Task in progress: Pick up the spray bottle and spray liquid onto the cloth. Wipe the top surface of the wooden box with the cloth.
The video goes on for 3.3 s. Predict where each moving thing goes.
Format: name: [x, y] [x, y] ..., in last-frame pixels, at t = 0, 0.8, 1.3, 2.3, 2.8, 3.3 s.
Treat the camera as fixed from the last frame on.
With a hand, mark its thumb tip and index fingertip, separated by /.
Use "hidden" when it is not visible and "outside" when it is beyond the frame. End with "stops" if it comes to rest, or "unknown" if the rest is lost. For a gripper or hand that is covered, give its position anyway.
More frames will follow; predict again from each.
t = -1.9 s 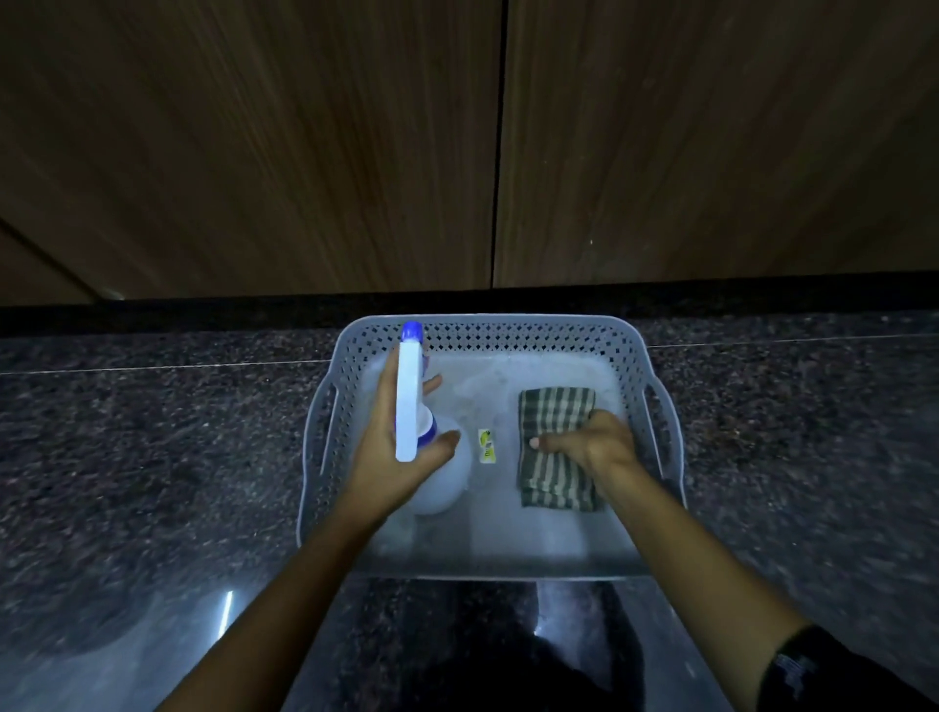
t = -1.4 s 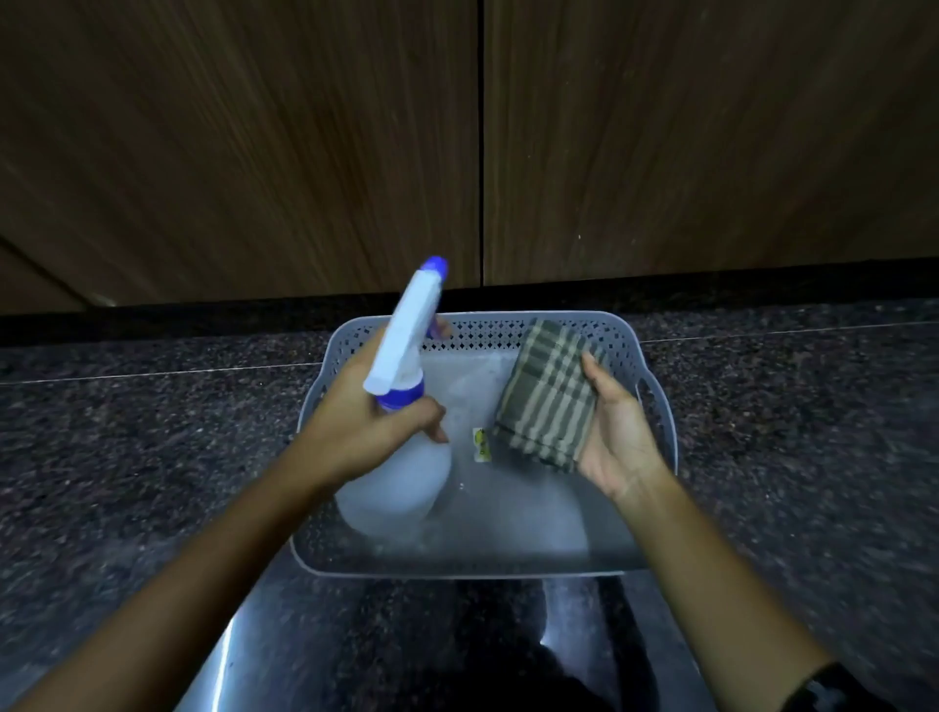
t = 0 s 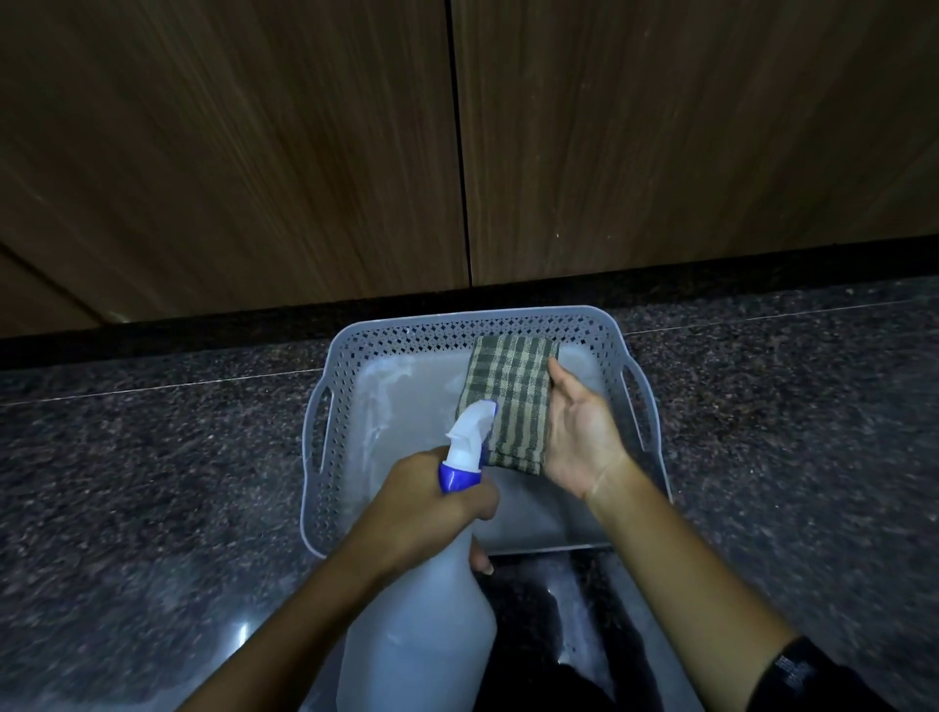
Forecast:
white spray bottle with blue nozzle: [433, 584] [450, 600] [446, 587] [409, 425] [394, 434] hidden
green checked cloth: [511, 401] [521, 412] [524, 418] [573, 404] [661, 343] hidden
left hand: [497, 500]/[481, 489] [511, 517]/[491, 505] [495, 490]/[489, 492] [420, 399]/[403, 383] [370, 467]/[343, 418] unknown
right hand: [546, 362]/[497, 369] [555, 372]/[507, 381] [558, 376]/[507, 386] [617, 362]/[565, 364] [751, 291]/[647, 300] unknown

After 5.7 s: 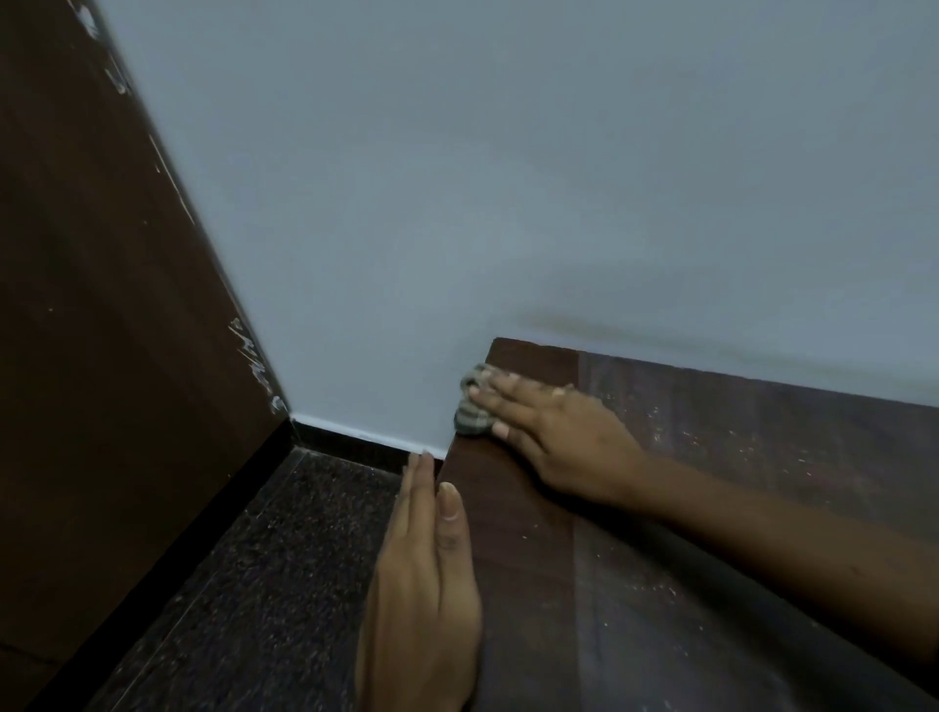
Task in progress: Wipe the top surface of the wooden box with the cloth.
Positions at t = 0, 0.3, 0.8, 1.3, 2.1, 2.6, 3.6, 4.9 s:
green checked cloth: [478, 405] [485, 524] [504, 578] [526, 373] [572, 472] [605, 666] [614, 361] [679, 479]
left hand: [448, 509]/[429, 434] [426, 529]/[437, 436] [443, 532]/[479, 452] [515, 529]/[478, 448] [537, 529]/[494, 450] [569, 539]/[532, 457] [576, 536]/[536, 458] [679, 544]/[620, 454]
right hand: [489, 417]/[464, 379] [478, 610]/[452, 545] [491, 660]/[478, 570] [531, 386]/[540, 344] [581, 504]/[577, 443] outside/[602, 652] [618, 362]/[627, 346] [686, 494]/[686, 432]

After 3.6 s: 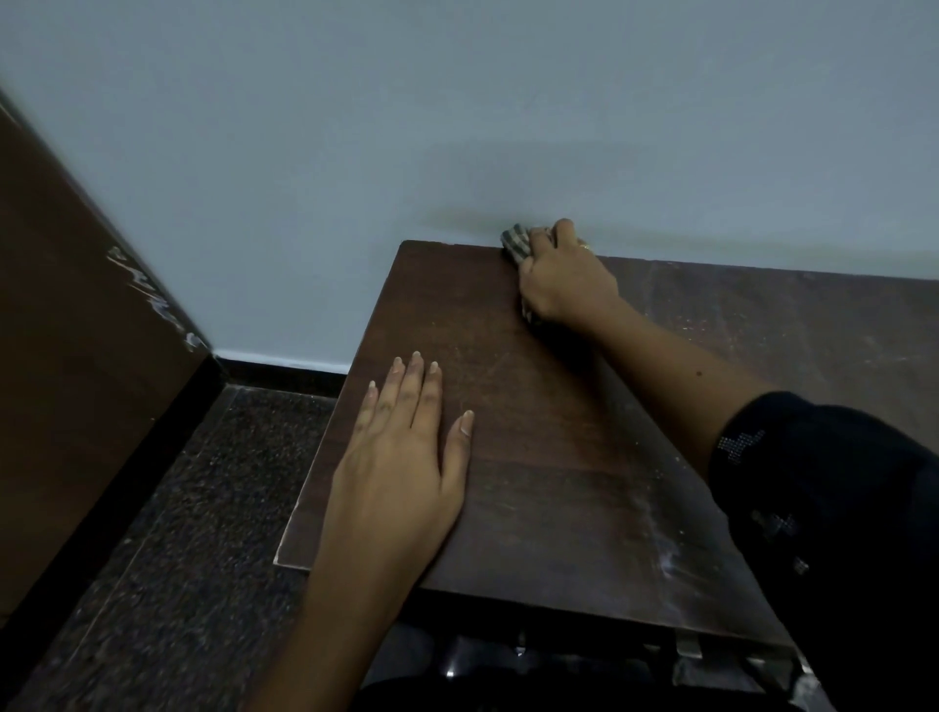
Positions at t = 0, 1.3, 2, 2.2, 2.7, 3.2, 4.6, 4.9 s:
green checked cloth: [522, 254] [574, 355] [598, 276] [612, 332] [669, 518] [658, 373] [776, 513] [751, 411]
left hand: [471, 413]/[439, 351] [563, 407]/[519, 338] [570, 404]/[524, 339] [564, 405]/[521, 341] [569, 411]/[519, 342] [569, 409]/[520, 346] [700, 475]/[643, 396] [702, 475]/[641, 406]
right hand: [524, 253]/[536, 238] [577, 366]/[582, 312] [601, 280]/[613, 254] [617, 341]/[628, 291] [693, 584]/[663, 514] [667, 382]/[666, 323] [809, 577]/[760, 503] [768, 422]/[758, 354]

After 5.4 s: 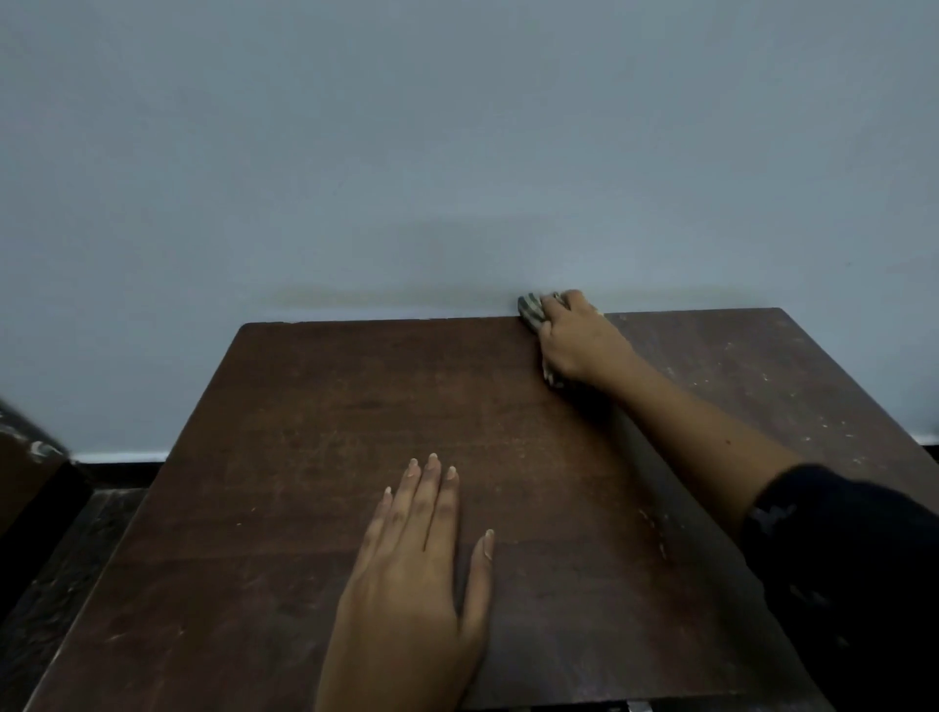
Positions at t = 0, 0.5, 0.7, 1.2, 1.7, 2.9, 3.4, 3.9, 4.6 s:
green checked cloth: [540, 317] [598, 425] [629, 513] [631, 444] [597, 313] [688, 412] [652, 323] [738, 432] [732, 417]
left hand: [490, 526]/[459, 481] [497, 538]/[456, 479] [495, 532]/[455, 489] [582, 471]/[540, 412] [585, 464]/[547, 405] [573, 471]/[533, 427] [584, 451]/[529, 432] [568, 470]/[527, 429] [571, 470]/[529, 428]
right hand: [542, 317]/[545, 300] [607, 433]/[603, 375] [651, 567]/[627, 507] [645, 450]/[633, 386] [606, 317]/[601, 290] [703, 414]/[684, 365] [665, 324]/[655, 303] [754, 441]/[730, 384] [749, 417]/[723, 367]

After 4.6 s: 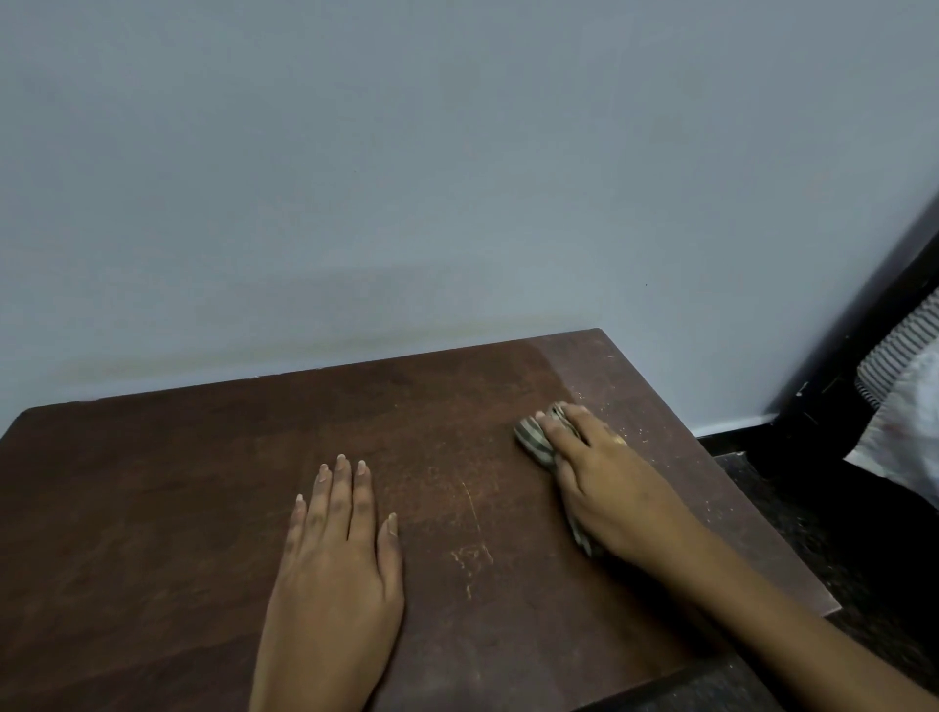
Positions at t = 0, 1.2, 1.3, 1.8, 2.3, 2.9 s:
green checked cloth: [541, 440] [669, 540] [678, 541] [581, 391] [568, 337] [689, 462]
right hand: [552, 439]/[533, 393] [689, 575]/[656, 529] [701, 579]/[668, 535] [592, 387]/[577, 358] [581, 336]/[569, 329] [707, 472]/[682, 428]

